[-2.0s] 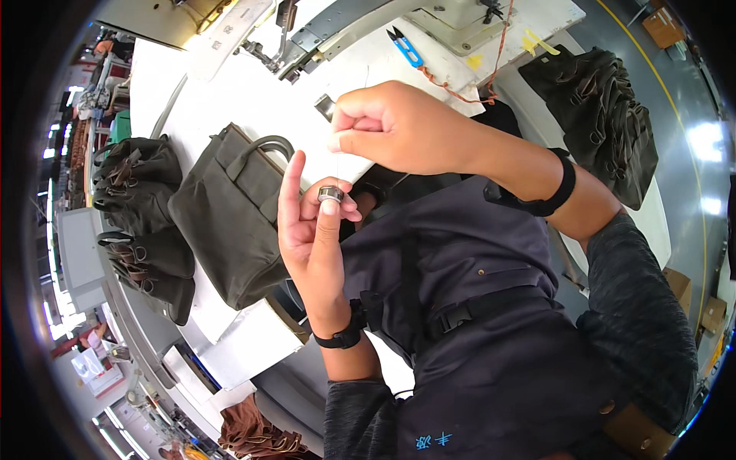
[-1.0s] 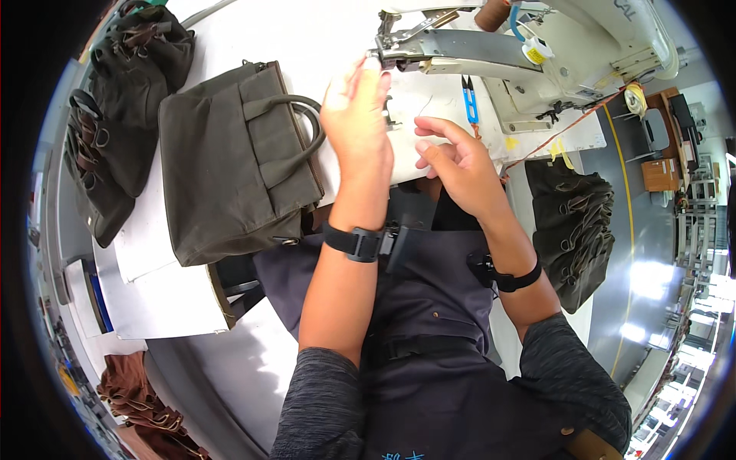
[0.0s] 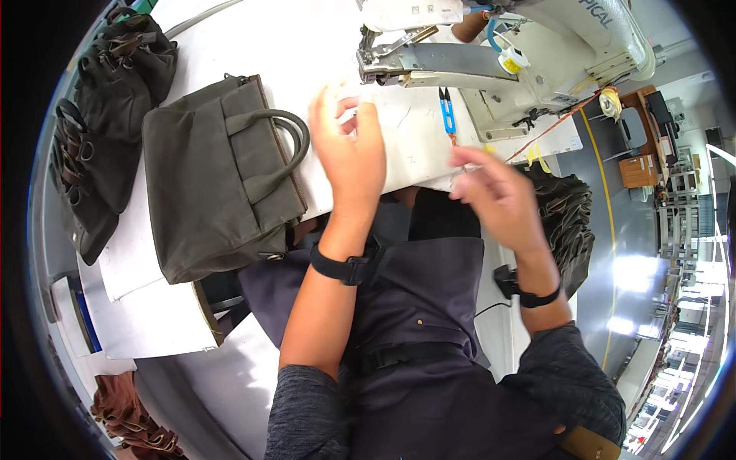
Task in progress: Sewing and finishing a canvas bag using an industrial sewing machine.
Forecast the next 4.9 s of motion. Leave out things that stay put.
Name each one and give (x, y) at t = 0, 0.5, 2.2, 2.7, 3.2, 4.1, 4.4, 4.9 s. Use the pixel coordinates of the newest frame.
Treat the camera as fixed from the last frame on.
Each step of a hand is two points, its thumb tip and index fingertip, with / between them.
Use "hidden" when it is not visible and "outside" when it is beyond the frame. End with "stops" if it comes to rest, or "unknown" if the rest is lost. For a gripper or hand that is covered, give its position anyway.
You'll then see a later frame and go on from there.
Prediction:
curved metal cover cap: (365, 125) (365, 125) (365, 125) (365, 125) (365, 125) (361, 125) (344, 112) (339, 69)
left hand: (365, 95)/(353, 76) (328, 71)/(336, 73) (321, 73)/(322, 77) (342, 67)/(329, 62) (321, 119)/(314, 126) (349, 142)/(343, 112) (355, 131)/(333, 98) (358, 87)/(341, 59)

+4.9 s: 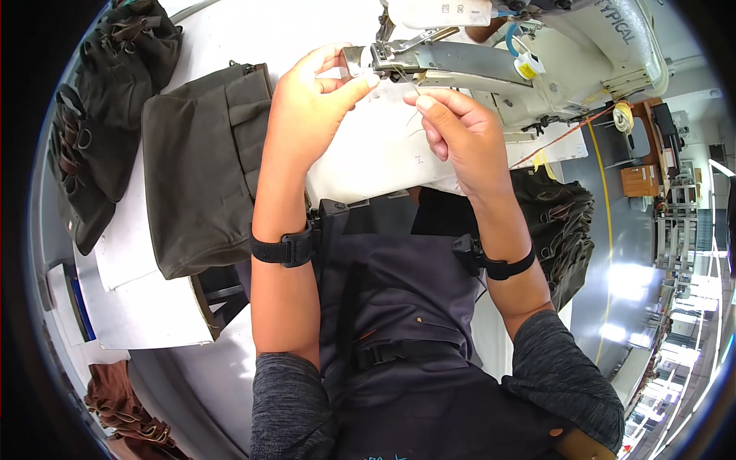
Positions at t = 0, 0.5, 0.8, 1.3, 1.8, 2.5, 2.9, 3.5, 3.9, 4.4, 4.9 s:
curved metal cover cap: (357, 61) (358, 62) (361, 60) (367, 62) (363, 61) (374, 60) (385, 68) stops
olive canvas bag with handles: (210, 170) (210, 170) (210, 170) (210, 170) (210, 170) (210, 170) (210, 170) (210, 170) (210, 170) (210, 170) (239, 188)
left hand: (375, 82)/(358, 51) (374, 85)/(359, 48) (366, 86)/(351, 50) (367, 85)/(353, 50) (370, 83)/(356, 49) (380, 85)/(365, 48) (342, 62)/(339, 43) (324, 55)/(334, 65) (344, 60)/(347, 74) (312, 47)/(302, 57) (310, 102)/(307, 92)
right hand: (422, 101)/(405, 100) (425, 101)/(406, 99) (424, 99)/(406, 96) (422, 98)/(403, 94) (418, 97)/(399, 93) (413, 101)/(394, 99) (424, 101)/(404, 101) (396, 120)/(379, 116) (343, 126)/(332, 127) (321, 177)/(310, 189) (289, 186)/(290, 190)

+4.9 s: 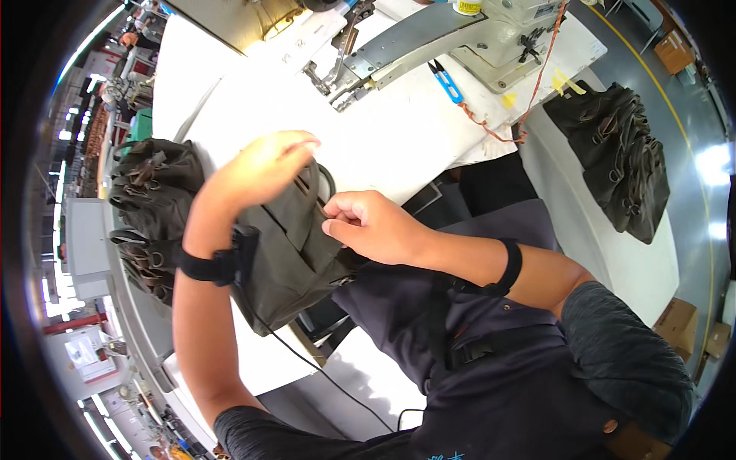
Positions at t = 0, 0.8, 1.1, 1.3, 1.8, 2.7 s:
olive canvas bag with handles: (287, 247) (288, 271) (298, 262) (299, 257) (296, 211) (302, 143)
left hand: (307, 156)/(306, 147) (274, 201)/(290, 172) (300, 175)/(276, 197) (298, 170)/(266, 201) (290, 115)/(258, 141) (290, 64)/(276, 44)
right hand: (328, 228)/(332, 230) (305, 240)/(306, 231) (317, 241)/(318, 242) (361, 104)/(348, 97) (347, 103)/(343, 123) (342, 116)/(340, 139)

